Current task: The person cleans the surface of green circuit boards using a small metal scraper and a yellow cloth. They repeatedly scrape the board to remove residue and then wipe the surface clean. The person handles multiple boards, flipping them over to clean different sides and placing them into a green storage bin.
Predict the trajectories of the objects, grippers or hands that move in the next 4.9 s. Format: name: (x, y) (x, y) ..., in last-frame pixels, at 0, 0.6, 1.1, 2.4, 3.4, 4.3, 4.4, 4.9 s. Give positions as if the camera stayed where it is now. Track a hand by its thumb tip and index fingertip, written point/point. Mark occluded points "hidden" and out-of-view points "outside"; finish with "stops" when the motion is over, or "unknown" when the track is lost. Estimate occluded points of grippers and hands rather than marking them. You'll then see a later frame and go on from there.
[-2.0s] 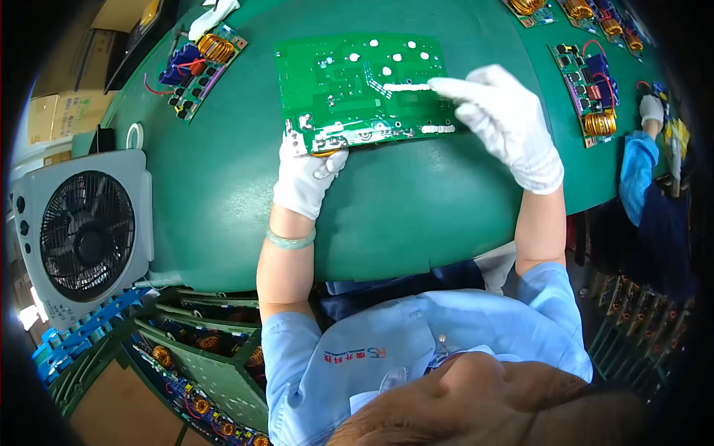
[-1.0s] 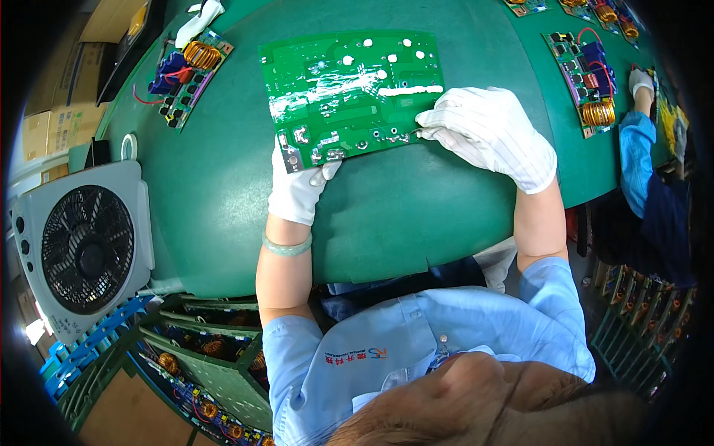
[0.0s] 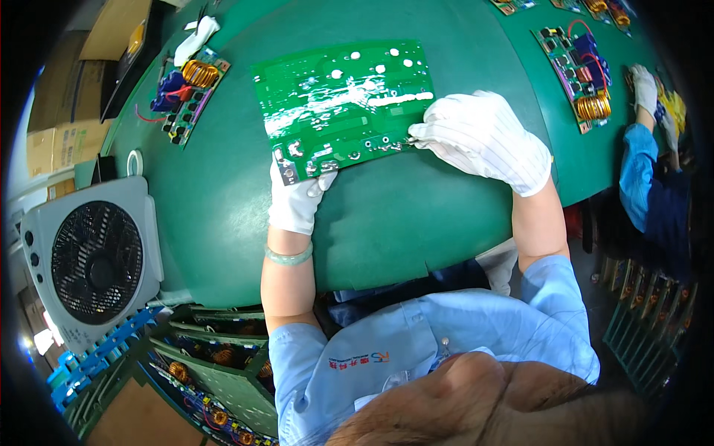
green circuit board with copper coil and blue capacitors: (346, 108) (361, 111) (363, 114) (372, 100) (370, 98) (361, 96) stops
small metal scraper blade: (411, 140) (462, 37) hidden (372, 145) (373, 166) (564, 165) (565, 159) (571, 159)
left hand: (310, 148)/(320, 140) (288, 126)/(332, 130) (286, 126)/(332, 128) (310, 124)/(330, 107) (309, 121)/(330, 109) (290, 110)/(329, 113) stops
right hand: (429, 143)/(425, 134) (463, 44)/(455, 48) (468, 25)/(471, 13) (391, 145)/(370, 131) (392, 160)/(368, 148) (568, 183)/(578, 171) (569, 177)/(578, 166) (568, 174)/(576, 168)

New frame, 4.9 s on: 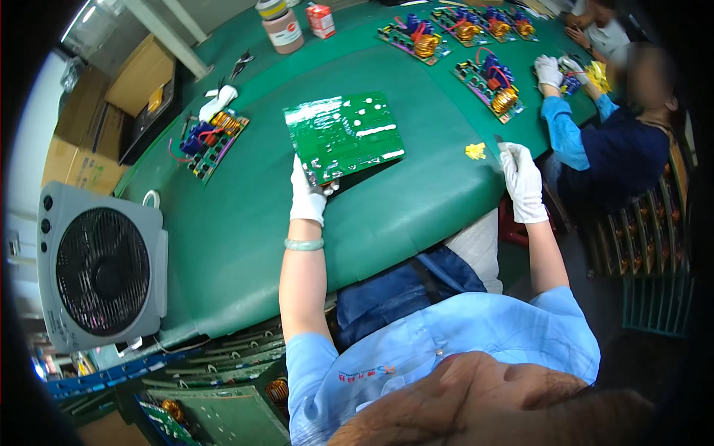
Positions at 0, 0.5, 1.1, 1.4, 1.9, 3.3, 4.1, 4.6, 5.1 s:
green circuit board with copper coil and blue capacitors: (345, 136) (339, 143) (344, 143) (345, 145) (348, 145) (323, 160) (334, 137) (336, 144) (366, 159)
small metal scraper blade: (500, 142) (404, 67) (404, 76) (408, 78) (411, 77) (409, 82) (387, 112) (382, 121) hidden
left hand: (299, 147)/(322, 148) (289, 152)/(313, 145) (293, 158)/(316, 151) (298, 164)/(319, 156) (303, 163)/(318, 150) (271, 176)/(284, 160) (368, 171)/(362, 156) (337, 172)/(291, 122) (348, 174)/(326, 139)
right hand: (503, 153)/(507, 146) (395, 76)/(383, 79) (389, 90)/(382, 95) (392, 92)/(385, 96) (396, 89)/(388, 95) (393, 91)/(380, 91) (377, 127)/(369, 107) (378, 150)/(362, 117) (403, 160)/(382, 123)

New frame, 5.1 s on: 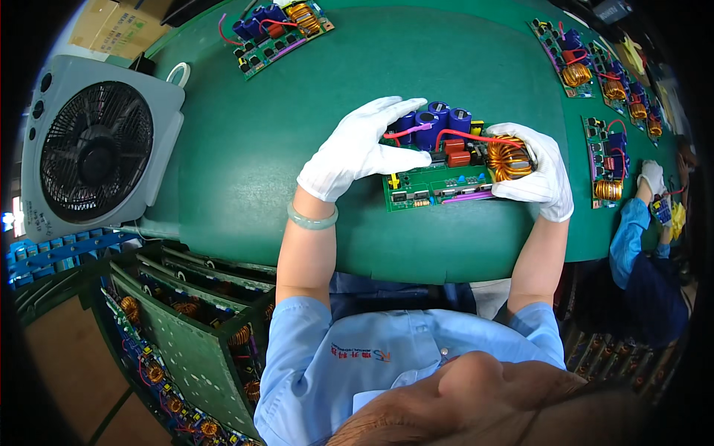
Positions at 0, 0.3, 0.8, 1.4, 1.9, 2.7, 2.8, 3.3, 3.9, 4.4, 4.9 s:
green circuit board with copper coil and blue capacitors: (455, 159) (455, 158) (456, 159) (462, 163) (463, 164) (435, 134) (435, 134) (434, 131) (442, 131) stops
left hand: (424, 164)/(420, 103) (424, 154)/(420, 102) (435, 154)/(420, 106) (409, 141)/(413, 109) (408, 147)/(411, 108) (398, 184)/(412, 96) (398, 184)/(412, 95) (400, 173)/(415, 100) (437, 180)/(448, 104) (455, 179)/(452, 100) (443, 153)/(442, 98)
right hand: (493, 191)/(497, 132) (494, 189)/(498, 128) (494, 190)/(498, 128) (504, 191)/(506, 133) (504, 190)/(507, 132) (467, 175)/(472, 128) (467, 176)/(471, 128) (468, 180)/(471, 132) (466, 178)/(470, 132) (466, 177)/(469, 129) (465, 181)/(465, 126)

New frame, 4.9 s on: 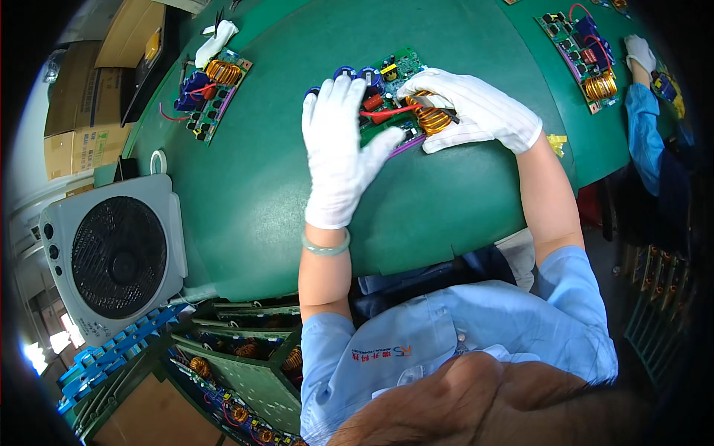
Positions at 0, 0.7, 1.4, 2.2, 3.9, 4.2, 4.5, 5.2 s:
green circuit board with copper coil and blue capacitors: (383, 109) (394, 121) (390, 121) (393, 119) (394, 107) (380, 61) (367, 106) (335, 104)
small metal scraper blade: (446, 101) (459, 99) (472, 90) hidden hidden (436, 84) (450, 87) (429, 55)
left hand: (396, 132)/(362, 82) (398, 152)/(349, 93) (360, 130)/(333, 87) (296, 117)/(296, 84) (282, 126)/(306, 117) (309, 117)/(312, 107) (365, 149)/(360, 121) (244, 133)/(234, 125)
right hand: (429, 150)/(406, 94) (438, 148)/(406, 84) (446, 134)/(414, 75) (442, 124)/(414, 69) (443, 116)/(421, 58) (406, 107)/(408, 55) (418, 102)/(405, 80) (434, 66)/(436, 56)

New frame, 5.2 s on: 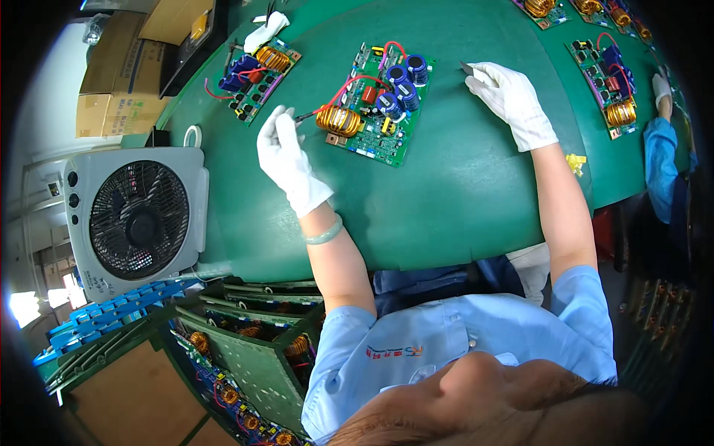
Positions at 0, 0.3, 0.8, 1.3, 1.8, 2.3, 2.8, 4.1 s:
green circuit board with copper coil and blue capacitors: (376, 104) (376, 104) (383, 100) (389, 103) (414, 160) (417, 168) (327, 315) (262, 397)
small metal scraper blade: (467, 69) (465, 71) (464, 73) (456, 66) (457, 51) (456, 48) (455, 56) hidden
left hand: (289, 117)/(279, 109) (252, 132)/(237, 129) (394, 115)/(375, 97) (412, 126)/(390, 114) (446, 194)/(423, 182) (395, 222)/(397, 191) (261, 359)/(275, 325) (258, 381)/(246, 396)
right hand: (471, 80)/(474, 71) (469, 84)/(471, 74) (466, 83)/(469, 76) (459, 77)/(459, 65) (460, 66)/(458, 56) stops

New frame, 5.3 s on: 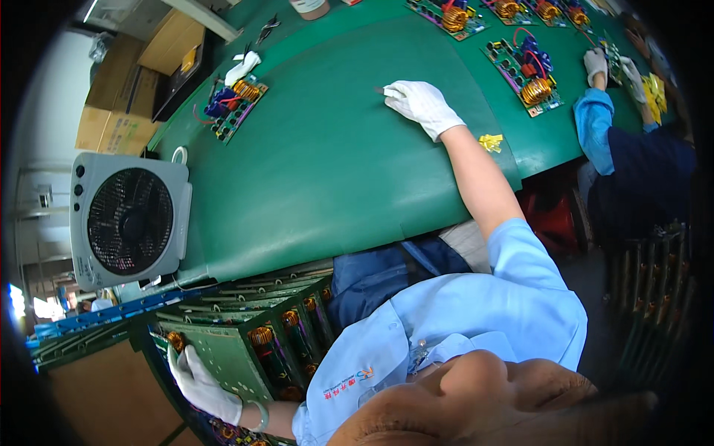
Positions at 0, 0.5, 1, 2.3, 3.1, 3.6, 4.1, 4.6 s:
small metal scraper blade: (382, 90) hidden hidden hidden hidden (407, 87) (409, 85) (412, 81)
green circuit board with copper coil and blue capacitors: (523, 75) (521, 63) (519, 63) (351, 123) (344, 119) (349, 121) stops
left hand: (189, 350)/(175, 346) (307, 192)/(299, 180) (331, 184)/(325, 172) (317, 120)/(317, 108) (352, 148)/(364, 132) (314, 131)/(325, 128) (304, 120)/(316, 120) (304, 120)/(314, 114)
right hand: (387, 101)/(389, 94) (513, 77)/(525, 58) (520, 97)/(530, 71) (416, 129)/(405, 117) (410, 110)/(407, 110) (405, 107)/(403, 110) (405, 104)/(407, 112) (403, 100)/(393, 100)

